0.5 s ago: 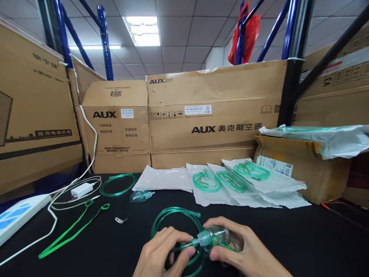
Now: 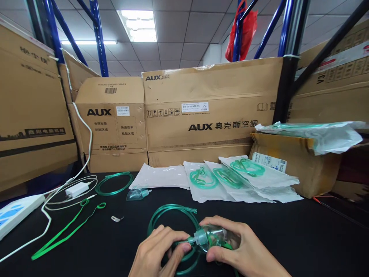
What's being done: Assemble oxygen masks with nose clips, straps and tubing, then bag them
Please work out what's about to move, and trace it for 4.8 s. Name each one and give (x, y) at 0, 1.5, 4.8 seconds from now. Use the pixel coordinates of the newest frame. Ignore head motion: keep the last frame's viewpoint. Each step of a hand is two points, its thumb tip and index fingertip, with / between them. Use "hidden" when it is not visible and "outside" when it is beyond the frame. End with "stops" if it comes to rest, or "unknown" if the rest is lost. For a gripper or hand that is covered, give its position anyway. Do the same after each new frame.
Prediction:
clear green oxygen mask with strap: (214, 237) (216, 243) (213, 249)
left hand: (186, 243)/(189, 241) (185, 247)/(191, 246) (186, 252)/(187, 253)
right hand: (202, 259)/(198, 232) (200, 261)/(199, 244) (197, 269)/(197, 244)

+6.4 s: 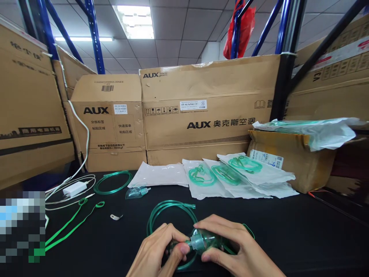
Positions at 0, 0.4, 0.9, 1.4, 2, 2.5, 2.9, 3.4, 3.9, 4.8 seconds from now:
left hand: (186, 242)/(186, 251) (185, 240)/(187, 250) (186, 243)/(189, 243) (184, 244)/(188, 242) (185, 248)/(188, 249) (182, 244)/(186, 251) (184, 245)/(187, 251) (185, 243)/(187, 250) (185, 242)/(188, 248) (187, 243)/(191, 240)
right hand: (198, 255)/(192, 232) (196, 252)/(191, 232) (198, 249)/(195, 234) (197, 252)/(196, 240) (195, 259)/(194, 240) (195, 261)/(193, 240) (193, 260)/(192, 240) (197, 254)/(191, 231) (197, 254)/(192, 230) (197, 245)/(192, 225)

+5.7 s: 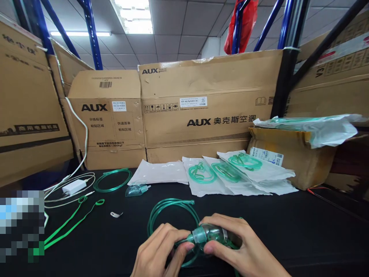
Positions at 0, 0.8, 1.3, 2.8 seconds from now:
clear green oxygen mask with strap: (212, 235) (205, 257) (210, 233) (214, 236)
left hand: (185, 242)/(192, 241) (182, 239)/(182, 261) (182, 234)/(185, 241) (183, 239)/(188, 240)
right hand: (199, 238)/(200, 237) outside/(186, 252) (198, 241)/(195, 229) (199, 235)/(201, 235)

